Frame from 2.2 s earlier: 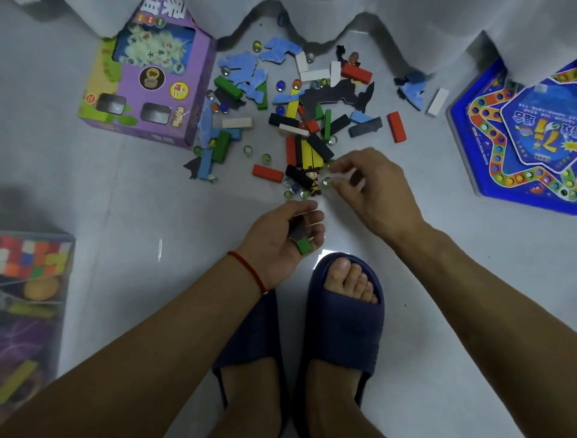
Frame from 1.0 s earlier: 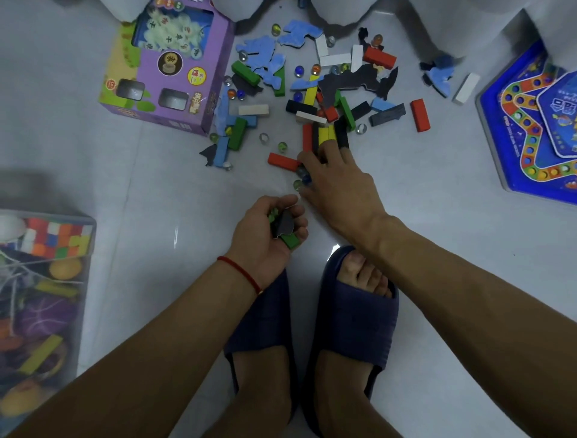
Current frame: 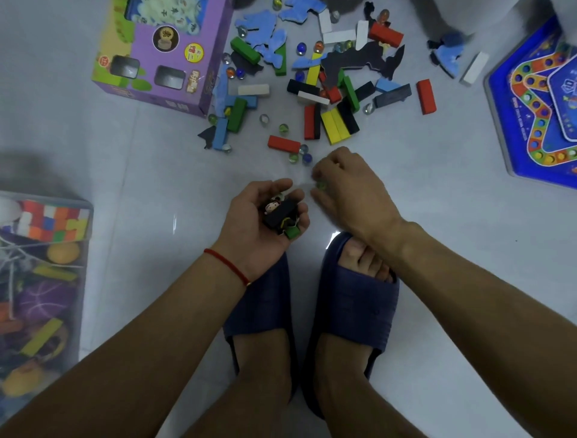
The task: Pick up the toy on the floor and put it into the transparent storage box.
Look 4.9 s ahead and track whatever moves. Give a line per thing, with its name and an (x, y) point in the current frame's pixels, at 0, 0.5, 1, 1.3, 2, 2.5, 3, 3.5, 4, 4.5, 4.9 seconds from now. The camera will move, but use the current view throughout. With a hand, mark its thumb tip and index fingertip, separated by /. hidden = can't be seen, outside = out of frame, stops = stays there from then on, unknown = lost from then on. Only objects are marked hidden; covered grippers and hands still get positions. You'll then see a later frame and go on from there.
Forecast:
red block: (284, 144) (284, 144) (284, 144) (284, 144) (284, 144) (284, 144) (284, 144) (289, 144) (294, 144) (321, 118) (323, 120)
green block and dark puzzle piece: (290, 229) hidden hidden hidden outside hidden hidden hidden hidden hidden hidden
black block: (281, 213) (271, 196) (171, 245) (73, 293) outside hidden hidden hidden hidden hidden hidden
light blue block: (220, 134) (220, 134) (220, 134) (220, 134) (220, 134) (220, 134) (220, 134) (224, 143) (228, 152) (230, 165) (232, 165)
left hand: (285, 186)/(297, 186) (278, 155)/(281, 169) (304, 152)/(280, 143) (287, 159)/(277, 167) outside outside (227, 164)/(204, 135) (229, 151)/(222, 143) (251, 166)/(222, 141) (235, 169)/(228, 157) (237, 169)/(229, 157)
right hand: (316, 190)/(319, 174) (315, 160)/(303, 146) (315, 154)/(308, 143) (329, 160)/(325, 172) unknown

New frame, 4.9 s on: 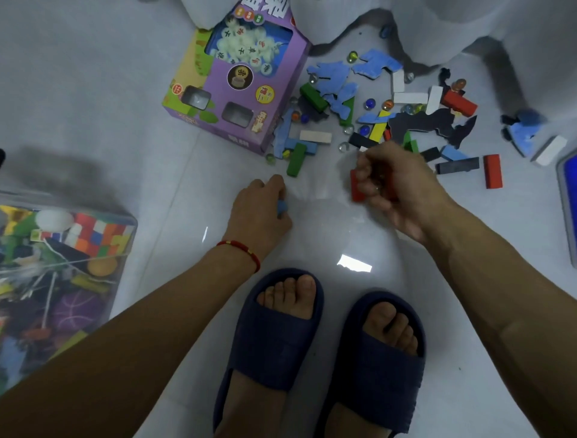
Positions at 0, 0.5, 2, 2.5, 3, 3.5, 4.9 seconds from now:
green block: (412, 146) (412, 146) (412, 146) (412, 146) (412, 146) (341, 194) (317, 222)
black block: (408, 179) (408, 179) (408, 179) (408, 179) (408, 179) hidden (328, 227)
pair of yellow blocks: (391, 185) (391, 185) (391, 185) (391, 185) (391, 185) (391, 185) (402, 198)
left hand: (285, 212)/(279, 199) (296, 156)/(283, 150) outside outside (325, 194)/(328, 183) (348, 165)/(363, 179) (334, 200)/(340, 210)
right hand: (369, 154)/(360, 167) (368, 147)/(383, 148) unknown

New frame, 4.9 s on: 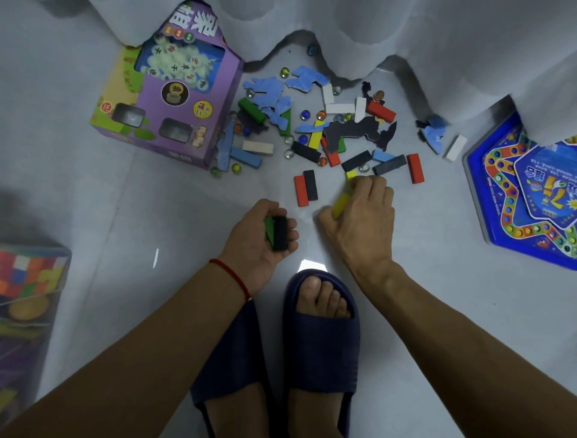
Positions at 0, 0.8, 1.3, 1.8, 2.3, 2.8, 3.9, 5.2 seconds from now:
black block: (280, 233) (278, 227) (300, 235) (237, 252) hidden hidden hidden hidden
pair of yellow blocks: (343, 199) (266, 225) (289, 234) (210, 273) hidden hidden hidden hidden
red block: (301, 191) (300, 186) (273, 226) (190, 233) hidden hidden hidden hidden
black block: (311, 185) (310, 185) (289, 220) (211, 249) hidden hidden hidden hidden
blue and black puzzle piece: (433, 135) (433, 135) (433, 135) (433, 135) hidden hidden (429, 129) (335, 211)
white block: (455, 147) (455, 147) (455, 147) (455, 147) (455, 147) (455, 147) hidden (314, 232)
red block: (415, 168) (415, 168) (415, 168) (415, 168) (415, 168) (415, 168) (415, 168) (395, 162)
left hand: (282, 207)/(288, 215) (269, 196)/(281, 207) (297, 200)/(304, 203) (201, 233)/(218, 220) unknown
right hand: (323, 204)/(354, 186) (296, 191)/(313, 172) (310, 192)/(318, 181) (317, 188)/(317, 195) unknown

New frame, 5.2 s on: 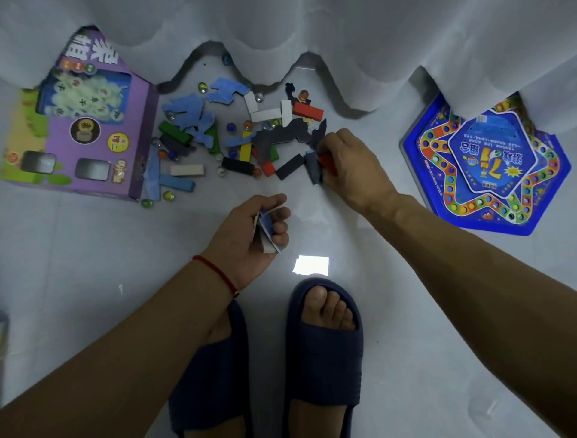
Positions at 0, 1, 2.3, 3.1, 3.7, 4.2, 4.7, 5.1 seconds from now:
blue and black puzzle piece: (266, 228) (250, 231) hidden hidden hidden hidden hidden hidden
white block: (267, 244) (251, 247) hidden hidden hidden hidden hidden hidden
dark grey block: (313, 168) (284, 177) hidden hidden hidden hidden hidden hidden
left hand: (276, 202)/(287, 201) (257, 205)/(265, 203) unknown
right hand: (320, 166)/(322, 151) (295, 178)/(291, 160) unknown

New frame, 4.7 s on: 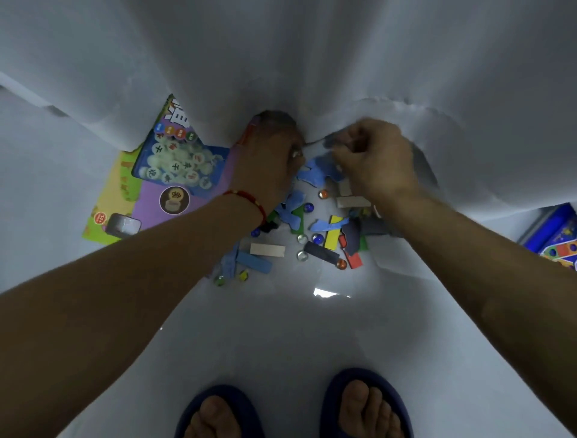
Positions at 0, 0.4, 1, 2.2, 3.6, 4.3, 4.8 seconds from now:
blue puzzle piece: (317, 171) (310, 174) (264, 234) (150, 395) hidden hidden hidden
blue puzzle pieces with dark backs: (290, 206) (290, 206) (290, 206) (297, 266) hidden hidden hidden
red block: (407, 204) (407, 204) (407, 204) (407, 204) (407, 204) (414, 223) (373, 270)
left hand: (294, 152)/(294, 151) (283, 139)/(291, 132) (265, 218)/(290, 198) (91, 352)/(154, 341) outside (329, 263)/(345, 262) (366, 257)/(382, 263)
right hand: (340, 145)/(340, 144) (315, 161)/(333, 157) (255, 239)/(260, 230) (302, 252)/(305, 260) outside/(541, 359) (412, 231)/(413, 212) (370, 280)/(362, 265)

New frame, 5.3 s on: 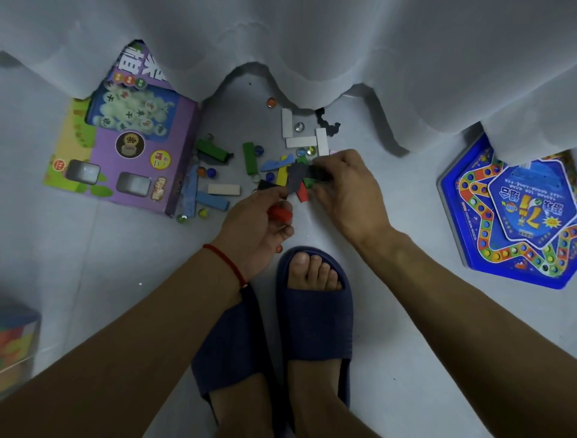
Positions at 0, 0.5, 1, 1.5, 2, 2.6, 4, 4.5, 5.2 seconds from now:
red block: (280, 214) (252, 225) (222, 237) (267, 229) (268, 232) (137, 315) hidden hidden hidden
large black puzzle piece: (305, 173) (259, 199) (203, 232) (246, 240) (251, 245) (118, 348) hidden hidden hidden
small black puzzle piece: (357, 186) (357, 186) (357, 186) (348, 193) (355, 165) (312, 273) hidden hidden hidden
small colourful puzzle piece: (339, 162) (339, 162) (339, 162) (339, 162) (336, 162) (289, 272) hidden hidden hidden
light blue block: (213, 201) (213, 201) (213, 201) (213, 201) (213, 201) (213, 201) (213, 201) (213, 201) (298, 193)
left hand: (282, 192)/(287, 194) (280, 185)/(292, 191) (220, 213)/(230, 207) (258, 222)/(278, 208) (254, 211)/(280, 209) (87, 307)/(143, 268) (169, 270)/(170, 248) (207, 229)/(191, 210) (207, 226)/(206, 226)
right hand: (317, 184)/(315, 167) (270, 215)/(277, 201) (265, 261)/(257, 249) (330, 192)/(332, 180) (338, 162)/(356, 160) (278, 245)/(270, 248) (325, 228)/(324, 224) (229, 211)/(214, 180) (297, 171)/(287, 186)

